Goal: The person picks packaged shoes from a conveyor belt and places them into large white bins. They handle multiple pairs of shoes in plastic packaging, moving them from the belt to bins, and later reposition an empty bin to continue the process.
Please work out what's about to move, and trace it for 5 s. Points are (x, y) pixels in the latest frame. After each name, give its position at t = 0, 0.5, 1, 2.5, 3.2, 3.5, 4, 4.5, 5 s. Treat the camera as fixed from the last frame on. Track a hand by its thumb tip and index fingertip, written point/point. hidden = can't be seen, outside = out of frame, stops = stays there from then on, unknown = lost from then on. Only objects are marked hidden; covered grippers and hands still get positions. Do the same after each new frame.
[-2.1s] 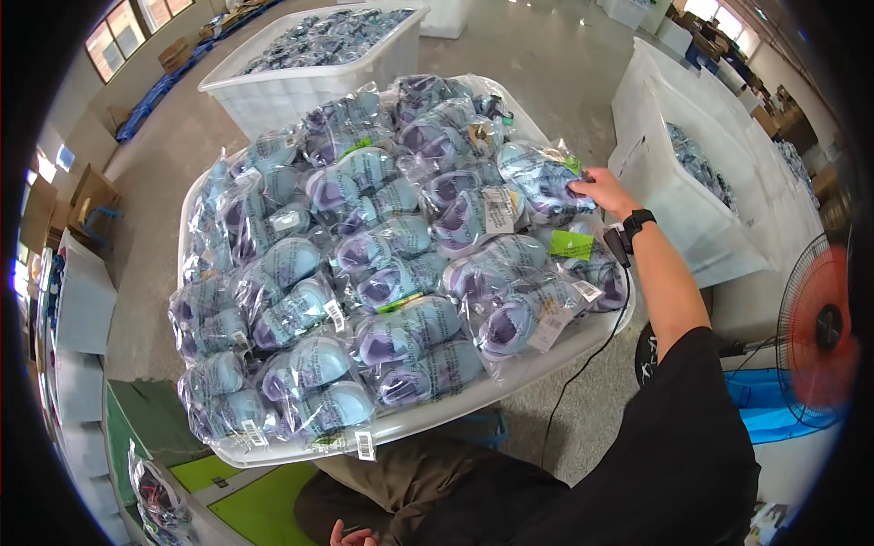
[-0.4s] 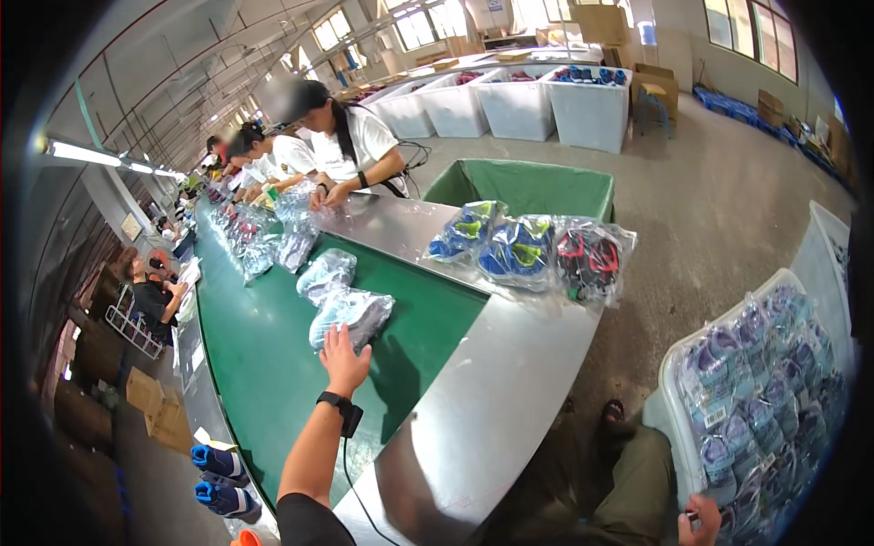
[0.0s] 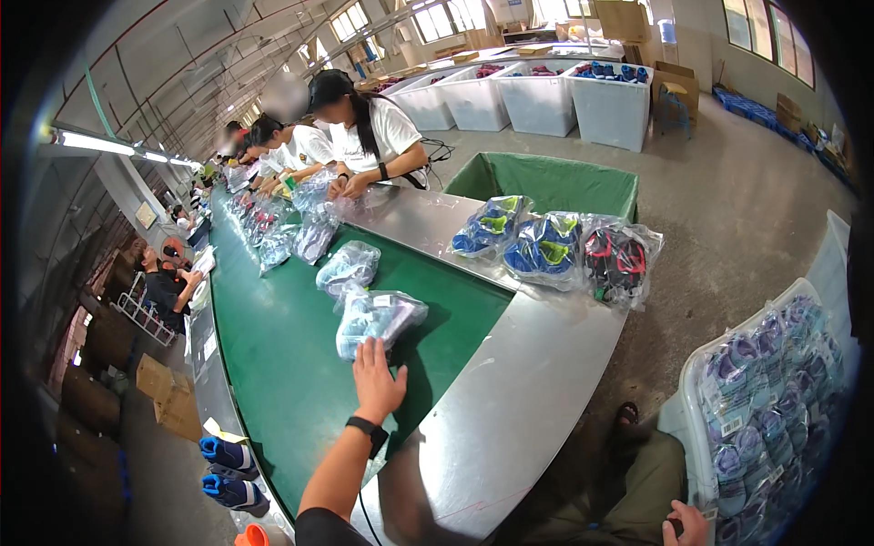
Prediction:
bagged pair of light blue and purple shoes: (378, 321) (395, 362) (412, 362) (634, 495) hidden hidden hidden hidden hidden
left hand: (402, 370)/(378, 342) (353, 382)/(375, 387) (392, 365)/(401, 363) (626, 524)/(615, 463) outside/(672, 528) (655, 525)/(660, 508) (621, 512)/(619, 495) (627, 516)/(626, 501) (636, 513)/(632, 499)

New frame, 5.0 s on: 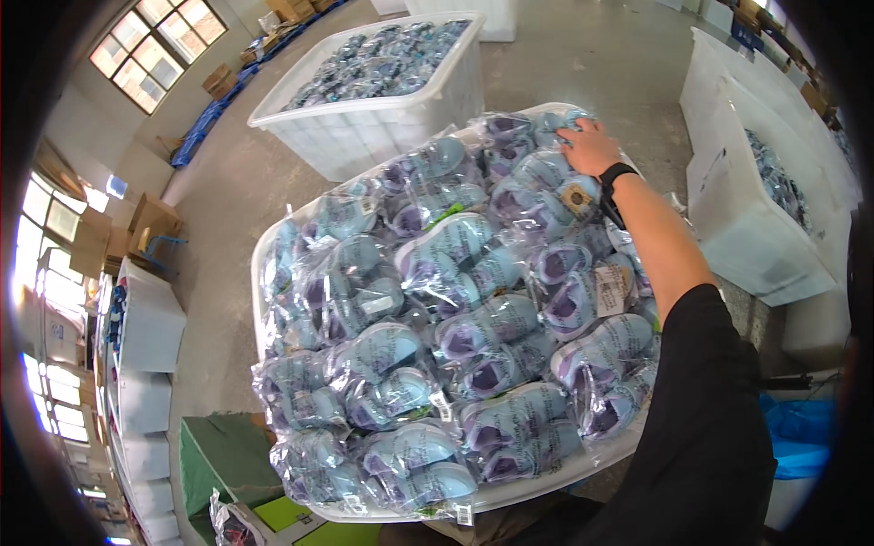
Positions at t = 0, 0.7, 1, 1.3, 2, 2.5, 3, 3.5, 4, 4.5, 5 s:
bagged pair of light blue and purple shoes: (563, 132) hidden hidden hidden hidden hidden hidden hidden (583, 147) (583, 147) hidden
bagged pair of light blue and purple shoes: outside outside outside outside outside outside outside outside outside (665, 377) hidden

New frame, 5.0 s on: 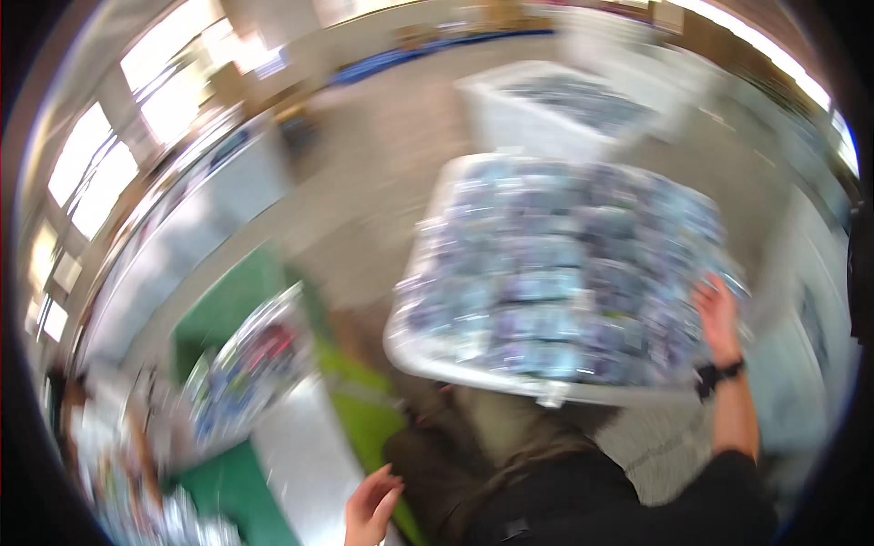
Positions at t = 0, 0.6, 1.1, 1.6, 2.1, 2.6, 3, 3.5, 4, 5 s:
bagged pair of light blue and purple shoes: hidden (225, 538) (238, 544) outside (311, 538) (399, 508) (416, 516) (427, 521) (419, 517) (433, 500)
left hand: (393, 493)/(387, 468) (252, 532)/(233, 532) outside outside outside/(297, 544) (385, 529)/(386, 491) (403, 521)/(405, 489) (413, 513)/(427, 484) (409, 517)/(427, 478) (378, 493)/(407, 470)
right hand: (716, 279)/(707, 276) (560, 302)/(554, 295) (533, 354)/(523, 343) (491, 392)/(476, 376) (429, 461)/(410, 445) (419, 493)/(392, 447) (436, 494)/(411, 464) (460, 481)/(444, 463) (459, 463)/(443, 452) (442, 479)/(439, 454)

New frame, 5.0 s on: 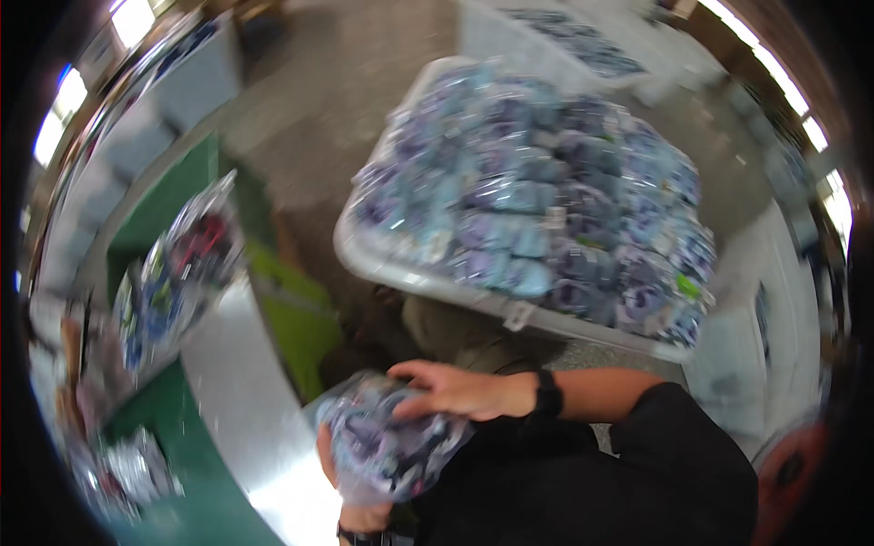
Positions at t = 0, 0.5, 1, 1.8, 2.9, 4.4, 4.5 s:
bagged pair of light blue and purple shoes: (386, 437) (750, 260) hidden hidden hidden hidden hidden
bagged pair of light blue and purple shoes: (148, 467) (148, 467) (148, 467) (166, 452) (220, 450) (364, 401) (361, 398)
left hand: (323, 429)/(355, 399) (346, 393)/(348, 354) (306, 432)/(311, 411) (181, 462)/(163, 469) (211, 491)/(212, 466) (360, 446)/(307, 410) (365, 446)/(307, 409)
right hand: (398, 410)/(389, 377) (768, 293)/(765, 283) (712, 266)/(707, 267) (556, 270)/(549, 261) (419, 370)/(406, 360) (417, 367)/(384, 347) (421, 369)/(386, 336)

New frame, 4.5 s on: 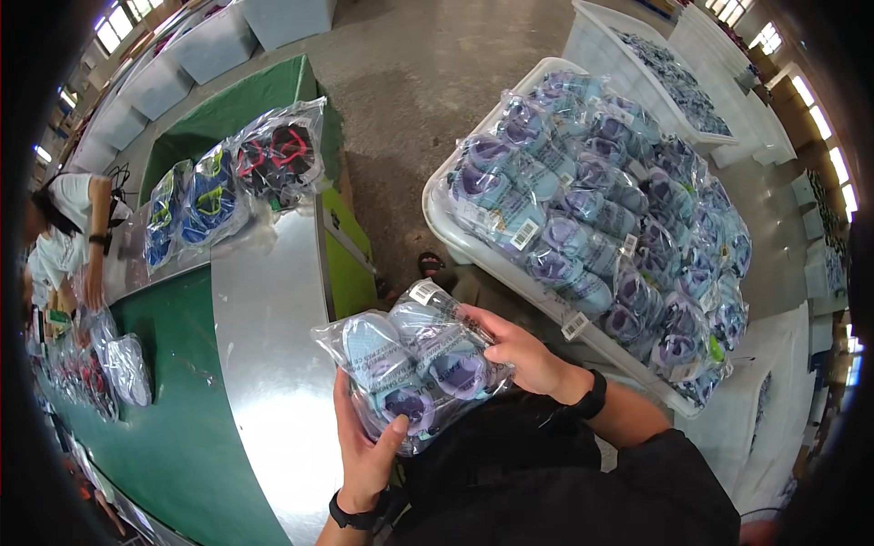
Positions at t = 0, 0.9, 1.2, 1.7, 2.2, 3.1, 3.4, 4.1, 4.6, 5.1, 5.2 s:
bagged pair of light blue and purple shoes: (414, 366) (493, 367) (673, 374) (810, 419) hidden hidden hidden hidden hidden hidden hidden
bagged pair of light blue and purple shoes: (128, 370) (128, 370) (128, 370) (128, 370) (128, 370) (202, 382) (268, 413) (333, 407) (435, 394) (538, 341) (556, 319)
left hand: (407, 418)/(345, 362) (428, 434)/(361, 365) (441, 414)/(439, 363) (404, 391)/(404, 353) (300, 400)/(276, 375) (221, 427)/(204, 427) (227, 446)/(217, 430) (314, 421)/(288, 375) (407, 410)/(394, 359) (445, 383)/(447, 346) (434, 384)/(434, 349)
right hand: (486, 353)/(452, 310) (474, 384)/(480, 293) (597, 344)/(598, 285) (751, 410)/(745, 406) (605, 305)/(596, 290) (522, 365)/(514, 347) (496, 378)/(483, 358) (427, 387)/(419, 366) (470, 359)/(450, 352) (575, 302)/(552, 299) (583, 292)/(563, 286)

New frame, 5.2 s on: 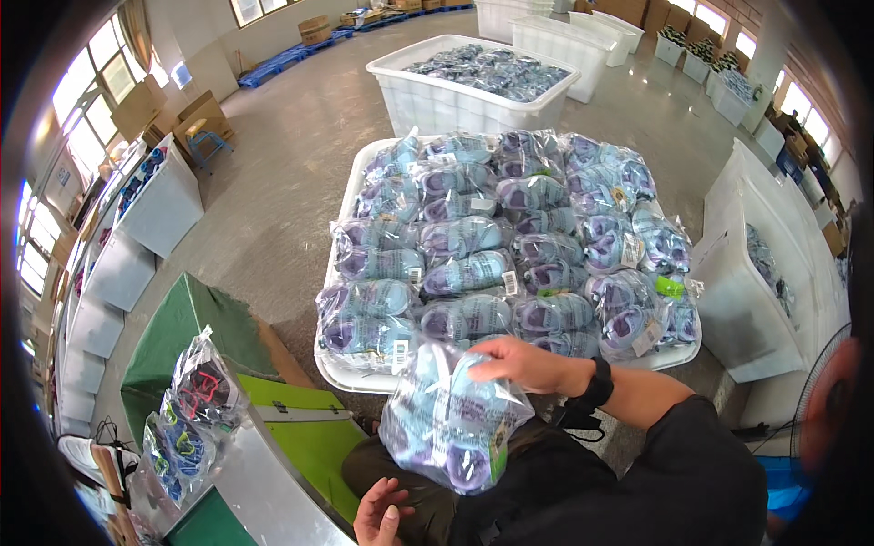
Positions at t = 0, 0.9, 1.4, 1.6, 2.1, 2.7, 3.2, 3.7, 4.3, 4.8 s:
bagged pair of light blue and purple shoes: (453, 416) (410, 188) (401, 149) stops
bagged pair of light blue and purple shoes: outside outside outside outside outside outside outside outside (306, 539) (453, 468)
left hand: (393, 508)/(384, 481) (319, 531)/(316, 526) (329, 544)/(327, 542) (332, 545)/(327, 543) (330, 530)/(322, 522) outside outside outside outside/(280, 541) (410, 488)/(370, 428)
right hand: (469, 376)/(454, 376) (436, 144)/(425, 143) (391, 177)/(401, 163) (387, 177)/(400, 161) (404, 193)/(399, 184) (507, 280)/(490, 270) (441, 397)/(413, 382) (418, 446)/(383, 435) (387, 419)/(370, 415) (430, 430)/(424, 422)

